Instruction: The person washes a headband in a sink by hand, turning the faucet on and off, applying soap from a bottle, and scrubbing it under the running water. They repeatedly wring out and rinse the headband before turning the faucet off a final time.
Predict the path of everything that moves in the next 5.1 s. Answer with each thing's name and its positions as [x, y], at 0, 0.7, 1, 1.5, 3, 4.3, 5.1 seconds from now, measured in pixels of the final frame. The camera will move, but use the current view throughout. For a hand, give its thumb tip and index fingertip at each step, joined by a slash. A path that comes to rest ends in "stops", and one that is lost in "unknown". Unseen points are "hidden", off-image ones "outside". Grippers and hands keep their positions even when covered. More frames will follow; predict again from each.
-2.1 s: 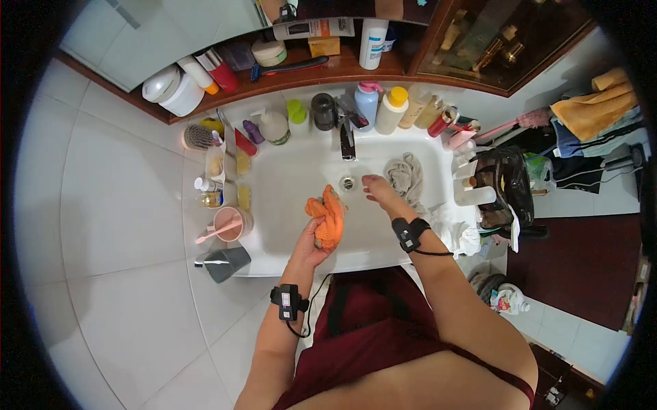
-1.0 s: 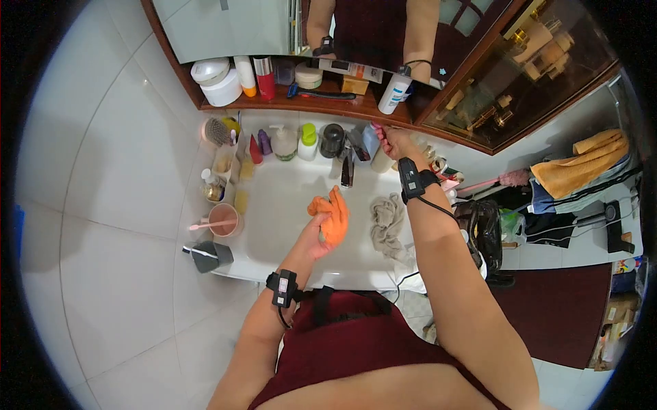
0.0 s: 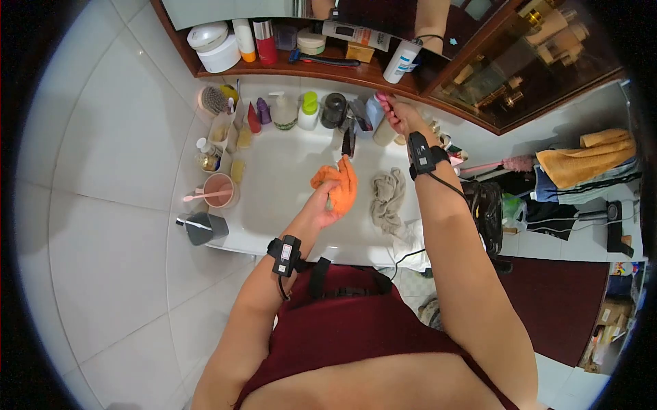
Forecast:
orange and green headband: [340, 184] [320, 180] [319, 175] [319, 178] [334, 196] [340, 172] [338, 180]
left hand: [337, 181]/[341, 182] [319, 170]/[332, 173] [321, 170]/[339, 172] [314, 175]/[331, 176] [328, 179]/[339, 179] [327, 155]/[340, 154] [325, 161]/[339, 159]
right hand: [386, 92]/[383, 103] [330, 178]/[324, 166] [324, 178]/[333, 162] [328, 180]/[333, 172] [351, 160]/[337, 173] [385, 91]/[385, 97] [394, 95]/[387, 105]

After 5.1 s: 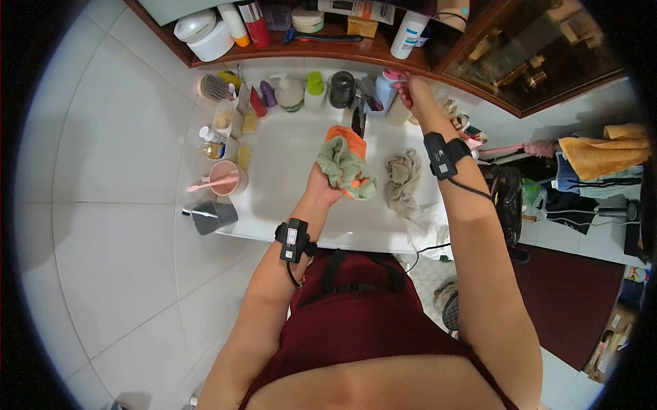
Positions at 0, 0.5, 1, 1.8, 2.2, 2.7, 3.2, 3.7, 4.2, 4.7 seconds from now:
orange and green headband: [345, 164] [339, 178] [310, 167] [324, 178] [339, 181] [323, 169] [328, 176] [332, 178] [339, 167] [340, 181]
left hand: [331, 145]/[346, 142] [333, 162]/[349, 158] [302, 153]/[317, 146] [309, 150]/[326, 153] [323, 158]/[342, 154] [297, 160]/[327, 151] [327, 155]/[343, 154] [325, 154]/[344, 152] [316, 155]/[343, 151] [333, 163]/[349, 161]
right hand: [405, 71]/[398, 82] [345, 147]/[344, 143] [317, 191]/[331, 166] [341, 165]/[337, 158] [353, 142]/[345, 148] [297, 198]/[306, 194] [332, 157]/[339, 161] [338, 153]/[341, 156] [302, 211]/[312, 205] [349, 156]/[352, 158]

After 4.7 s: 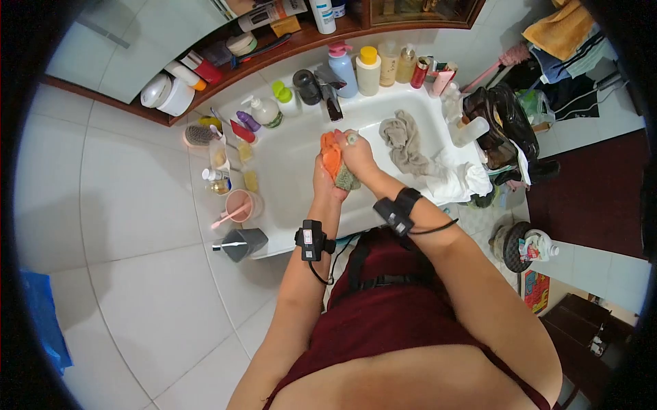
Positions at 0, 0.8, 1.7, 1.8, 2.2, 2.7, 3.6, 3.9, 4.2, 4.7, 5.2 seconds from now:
orange and green headband: [336, 162] [333, 166] [327, 164] [322, 161] [315, 160] [305, 157] [318, 153] [317, 160] [317, 156] [332, 168] [317, 162]
left hand: [322, 148]/[336, 141] [320, 150]/[332, 148] [304, 147]/[319, 146] [297, 155]/[301, 152] [298, 162]/[326, 156] [309, 152]/[320, 142] [302, 150]/[324, 144] [288, 157]/[317, 148] [298, 147]/[311, 145] [310, 152]/[318, 152] [283, 162]/[307, 150]
right hand: [333, 135]/[338, 137] [327, 137]/[334, 140] [329, 131]/[329, 138] [334, 116]/[334, 124] [307, 161]/[303, 150] [317, 153]/[322, 133] [313, 167]/[312, 147] [319, 188]/[317, 183] [316, 161]/[322, 161] [331, 149]/[336, 151] [322, 167]/[312, 153]

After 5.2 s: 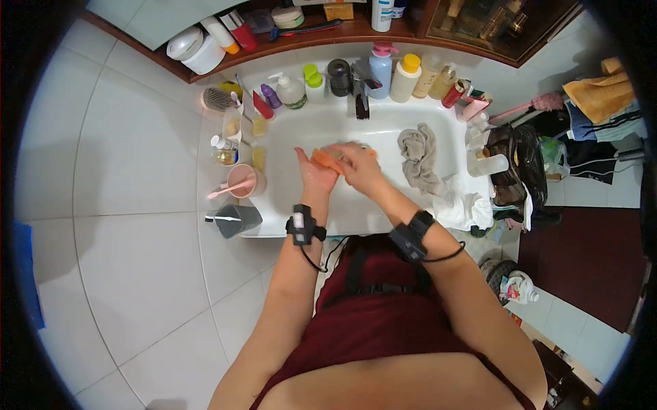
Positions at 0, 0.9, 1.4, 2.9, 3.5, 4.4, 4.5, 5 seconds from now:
orange and green headband: [334, 158] [342, 158] [333, 160] [338, 152] [338, 130] [335, 165] [341, 166] [336, 153]
left hand: [298, 148]/[326, 142] [321, 136]/[334, 137] [297, 147]/[324, 142] [314, 127]/[335, 132] [316, 143]/[305, 124] [310, 130]/[320, 125] [322, 135]/[331, 130] [312, 129]/[307, 111]
right hand: [338, 164]/[332, 148] [348, 145]/[351, 151] [347, 163]/[335, 142] [343, 150]/[344, 138] [367, 120]/[360, 105] [370, 110]/[369, 126] [360, 128]/[357, 149] [373, 130]/[372, 116]

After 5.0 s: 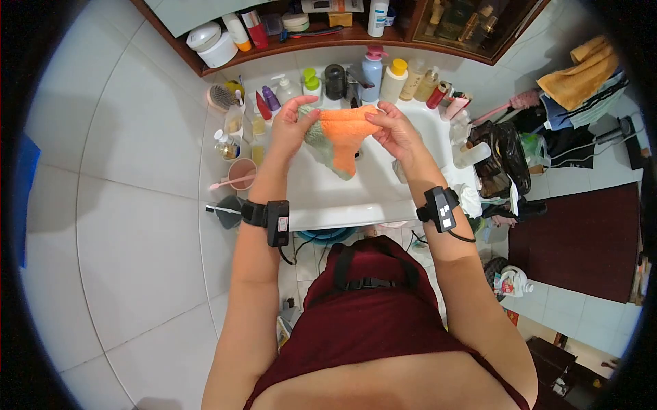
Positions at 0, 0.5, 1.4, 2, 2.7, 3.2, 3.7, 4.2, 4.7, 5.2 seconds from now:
orange and green headband: [340, 134] [346, 129] [343, 156] [348, 144] [342, 153] [347, 158] [343, 146] [342, 141] [346, 147] [341, 151]
left hand: [320, 112]/[315, 98] [326, 120]/[319, 111] [328, 117]/[345, 123] [318, 135]/[335, 145] [331, 141]/[344, 139] [334, 141]/[345, 140] [329, 136]/[343, 134] [329, 130]/[341, 131] [331, 131]/[345, 133] [326, 136]/[339, 135]
right hand: [372, 114]/[370, 103] [370, 97]/[369, 95] [346, 116]/[347, 128] [342, 120]/[342, 120] [333, 133]/[341, 138] [344, 138]/[352, 139] [342, 170]/[339, 163] [340, 146]/[341, 132] [335, 137]/[343, 143] [344, 141]/[347, 148]

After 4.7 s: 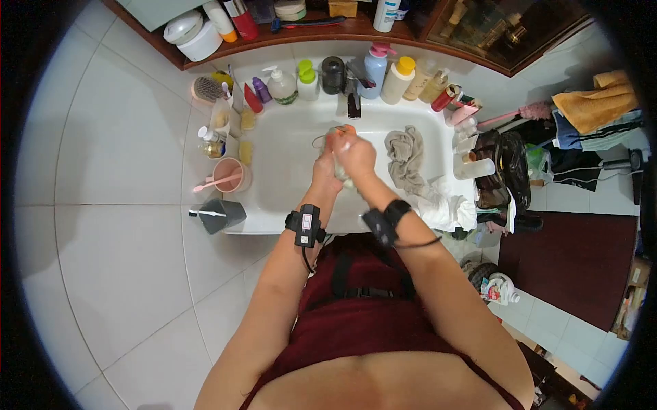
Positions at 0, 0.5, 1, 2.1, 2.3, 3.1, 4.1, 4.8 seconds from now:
orange and green headband: [339, 155] [334, 156] [339, 149] [344, 146] [334, 140] [336, 156] [336, 132] [331, 184]
left hand: [324, 136]/[339, 138] [318, 138]/[333, 138] [318, 136]/[332, 134] [333, 135]/[339, 132] [316, 130]/[326, 128] [320, 132]/[334, 133] [310, 109]/[310, 100] [316, 127]/[333, 132]
right hand: [327, 143]/[337, 149] [337, 148]/[341, 154] [337, 147]/[340, 138] [353, 129]/[351, 125] [345, 137]/[346, 125] [350, 119]/[352, 129] [355, 105]/[358, 102] [325, 131]/[330, 141]

